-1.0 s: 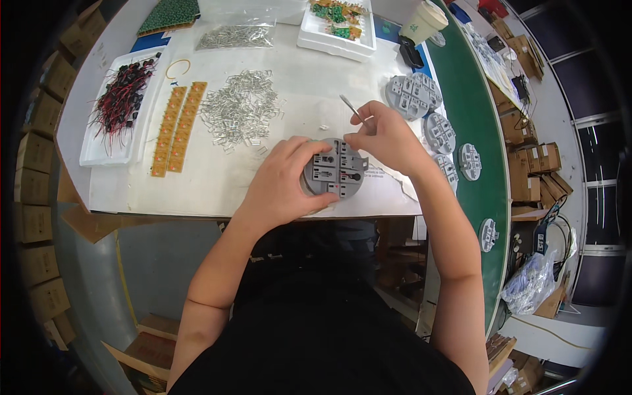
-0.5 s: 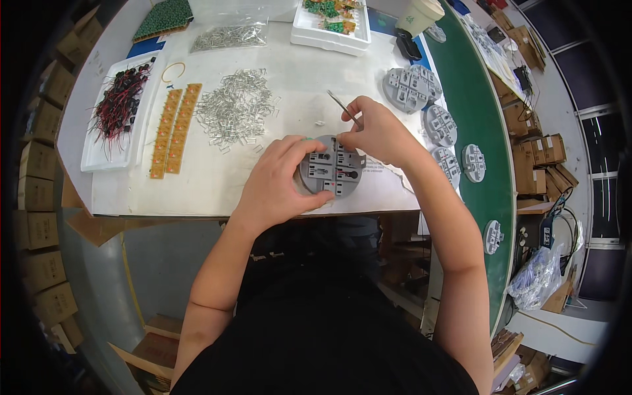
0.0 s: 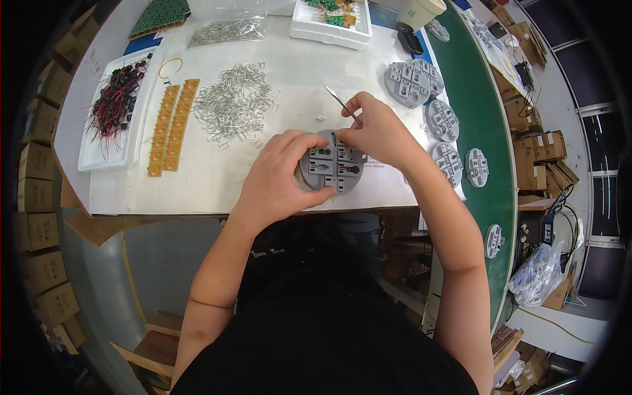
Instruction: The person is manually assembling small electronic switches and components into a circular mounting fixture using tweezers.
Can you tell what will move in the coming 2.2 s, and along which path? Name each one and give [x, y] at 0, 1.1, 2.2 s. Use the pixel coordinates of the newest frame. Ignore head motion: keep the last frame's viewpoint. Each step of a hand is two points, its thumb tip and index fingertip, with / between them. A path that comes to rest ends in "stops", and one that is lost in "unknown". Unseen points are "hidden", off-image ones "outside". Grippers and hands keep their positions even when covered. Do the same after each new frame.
metal tweezers: [344, 106] [343, 133] [347, 183]
left hand: [327, 190]/[322, 145] [319, 190]/[318, 145] [330, 151]/[331, 134]
right hand: [341, 135]/[349, 118] [345, 144]/[342, 132] [350, 162]/[356, 147]

